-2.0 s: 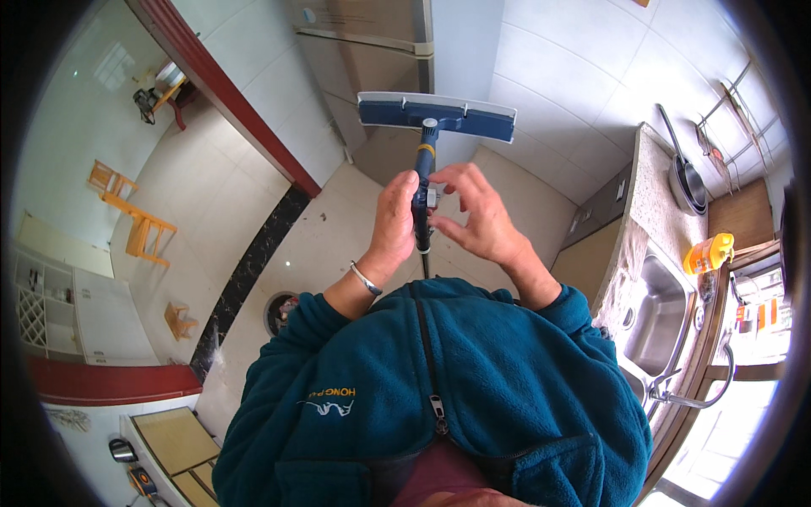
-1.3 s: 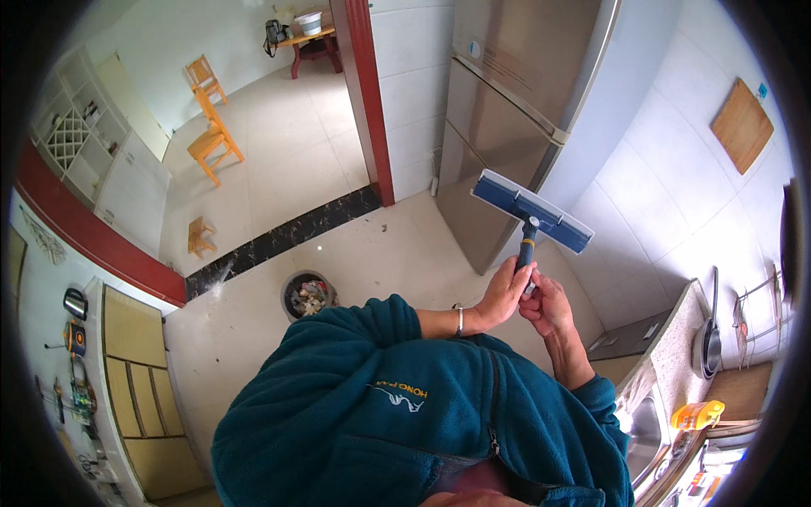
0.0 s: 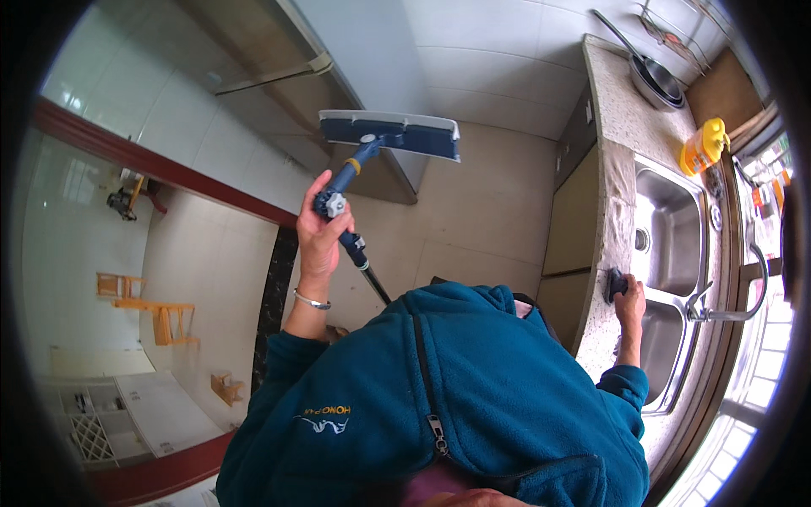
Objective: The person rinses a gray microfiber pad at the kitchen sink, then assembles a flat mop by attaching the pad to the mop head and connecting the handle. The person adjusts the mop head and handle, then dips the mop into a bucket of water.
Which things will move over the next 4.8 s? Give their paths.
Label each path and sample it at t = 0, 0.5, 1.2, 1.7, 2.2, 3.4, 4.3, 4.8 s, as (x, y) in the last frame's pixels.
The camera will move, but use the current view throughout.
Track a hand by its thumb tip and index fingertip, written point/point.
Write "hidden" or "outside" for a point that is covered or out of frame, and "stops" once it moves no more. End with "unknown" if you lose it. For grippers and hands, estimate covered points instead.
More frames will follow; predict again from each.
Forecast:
blue flat mop with long handle: (354, 164) (360, 167) (355, 178) (346, 182) (327, 169) (414, 199) (443, 196) (354, 208)
left hand: (349, 216)/(330, 174) (359, 226)/(336, 187) (350, 235)/(329, 200) (329, 231)/(316, 199) (302, 216)/(299, 185) (401, 272)/(379, 222) (424, 249)/(412, 208) (337, 227)/(325, 204)
right hand: (622, 296)/(625, 278) (625, 264)/(632, 268) (613, 274)/(617, 279) (611, 270)/(618, 277) (614, 275)/(615, 273) (462, 198)/(457, 188) (482, 200)/(476, 193) (560, 246)/(561, 229)

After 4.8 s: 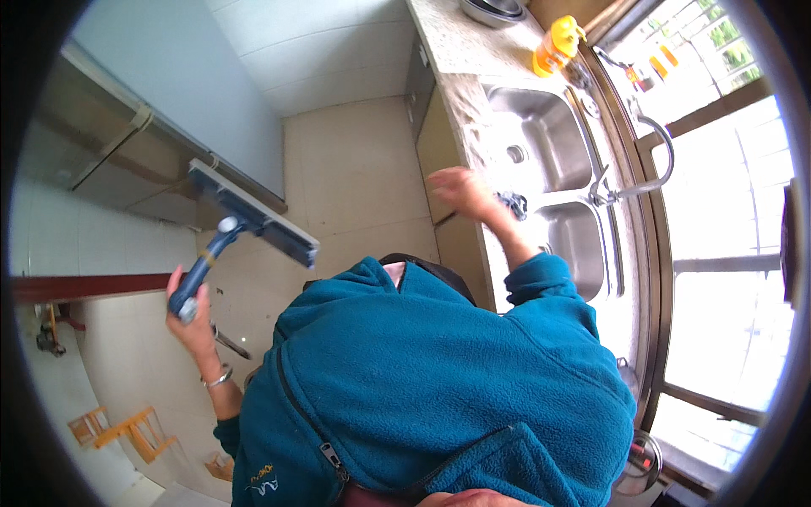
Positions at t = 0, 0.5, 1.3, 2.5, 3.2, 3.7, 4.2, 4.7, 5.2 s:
blue flat mop with long handle: (209, 256) (160, 302) (192, 456) (140, 427) (108, 383) (87, 383) (73, 377) (77, 396) (72, 388)
gray microfiber mop pad: (513, 204) (520, 181) (228, 199) (152, 273) (115, 300) (101, 311) (95, 305) (95, 309) (69, 333)
left hand: (202, 285)/(181, 267) (166, 329)/(163, 322) (207, 457)/(210, 457) (146, 434)/(150, 438) (113, 392)/(112, 394) (90, 386)/(91, 390) (77, 379)/(76, 382) (80, 397)/(80, 396) (75, 392)/(76, 392)
right hand: (439, 195)/(434, 177) (525, 184)/(520, 176) (241, 172)/(234, 181) (155, 272)/(161, 271) (141, 276)/(144, 271) (105, 306)/(106, 304) (99, 300)/(100, 298) (97, 302)/(98, 302) (71, 325)/(70, 325)

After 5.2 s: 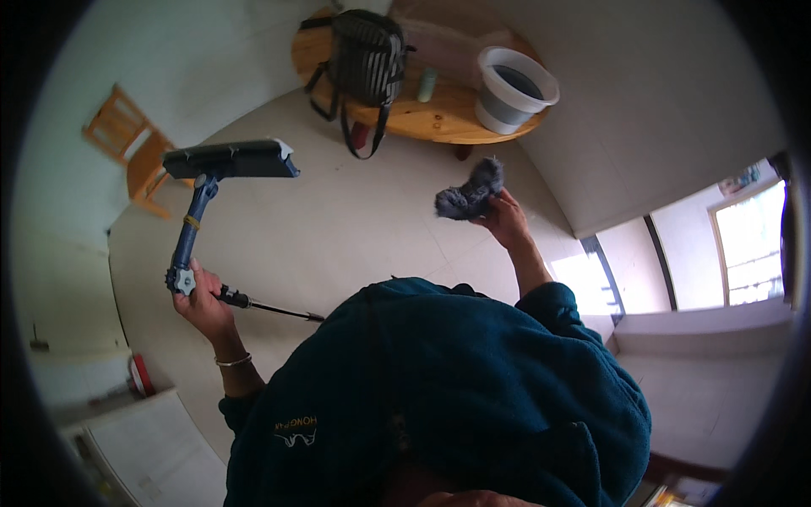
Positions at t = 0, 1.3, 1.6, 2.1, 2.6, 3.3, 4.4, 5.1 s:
gray microfiber mop pad: (470, 193) (756, 276) (774, 229) (760, 161) (778, 170) hidden hidden (768, 294)
right hand: (492, 198)/(483, 183) (771, 266)/(768, 247) (785, 230)/(779, 212) (771, 150)/(755, 133) unknown

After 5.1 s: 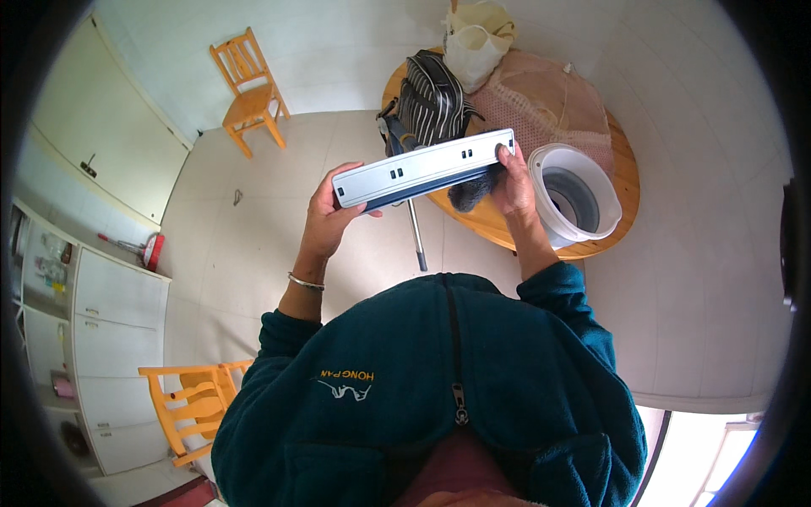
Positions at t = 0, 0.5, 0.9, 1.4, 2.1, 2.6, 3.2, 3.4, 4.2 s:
blue flat mop with long handle: (424, 171) (430, 202) (423, 189) (345, 187) (332, 193) (379, 208) (375, 216) (371, 217) (366, 202)
gray microfiber mop pad: (473, 190) (512, 201) (496, 185) (389, 181) (391, 202) (396, 248) (402, 244) (402, 235) (410, 229)
left hand: (365, 205)/(360, 168) (383, 226)/(383, 204) (394, 213)/(393, 193) (388, 215)/(382, 188) (362, 218)/(361, 190) (358, 229)/(354, 191) (377, 232)/(373, 197) (380, 239)/(381, 201) (369, 226)/(377, 213)
right hand: (503, 150)/(496, 138) (530, 184)/(521, 173) (531, 169)/(516, 161) (440, 149)/(421, 141) (452, 184)/(440, 191) (411, 234)/(410, 221) (419, 206)/(414, 204) (416, 192)/(412, 191) (445, 200)/(444, 198)

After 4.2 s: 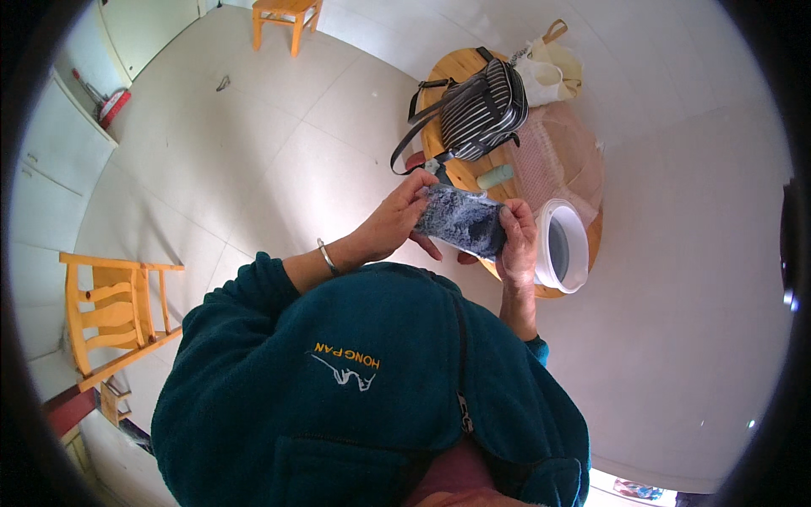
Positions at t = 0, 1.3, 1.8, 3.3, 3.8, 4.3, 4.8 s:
blue flat mop with long handle: (438, 174) (468, 191) (468, 188) (454, 226) (461, 232) (478, 246) (471, 257)
gray microfiber mop pad: (461, 221) (457, 232) (444, 219) (481, 214) (482, 222) (493, 226) (486, 238)
left hand: (430, 199)/(443, 190) (428, 208)/(439, 218) (416, 159)/(432, 173) (435, 122)/(433, 116) (441, 127)/(444, 123) (436, 126)/(435, 127) (448, 149)/(451, 153)
right hand: (502, 210)/(499, 207) (491, 226)/(485, 226) (479, 256)/(476, 248) (521, 249)/(518, 242) (507, 268)/(512, 256) (531, 263)/(532, 257) (521, 259)/(518, 252)

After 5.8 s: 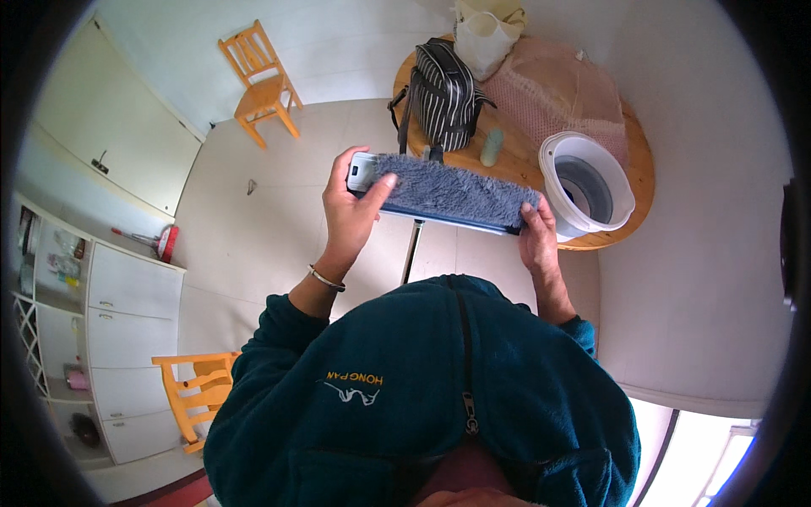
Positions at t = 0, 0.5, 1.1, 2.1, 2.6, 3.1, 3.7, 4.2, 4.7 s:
blue flat mop with long handle: (424, 217) (416, 213) (366, 155) (596, 153) (627, 154) (595, 168) (595, 171) stops
gray microfiber mop pad: (450, 193) (425, 186) (388, 125) (605, 104) (595, 137) (555, 193) (562, 180) (564, 180) (557, 186)
left hand: (391, 178)/(371, 151) (339, 162)/(352, 154) (336, 113)/(338, 108) (464, 108)/(467, 104) (543, 150)/(543, 142) (552, 189)/(568, 173) (557, 202)/(562, 196) (566, 208)/(558, 202) (573, 187)/(579, 171)
right hand: (526, 206)/(522, 192) (512, 190)/(502, 188) (485, 209)/(476, 207) (605, 226)/(615, 220) (664, 212)/(671, 209) (644, 198)/(649, 193) (634, 206)/(635, 198) (633, 207)/(634, 199) (642, 208)/(643, 200)

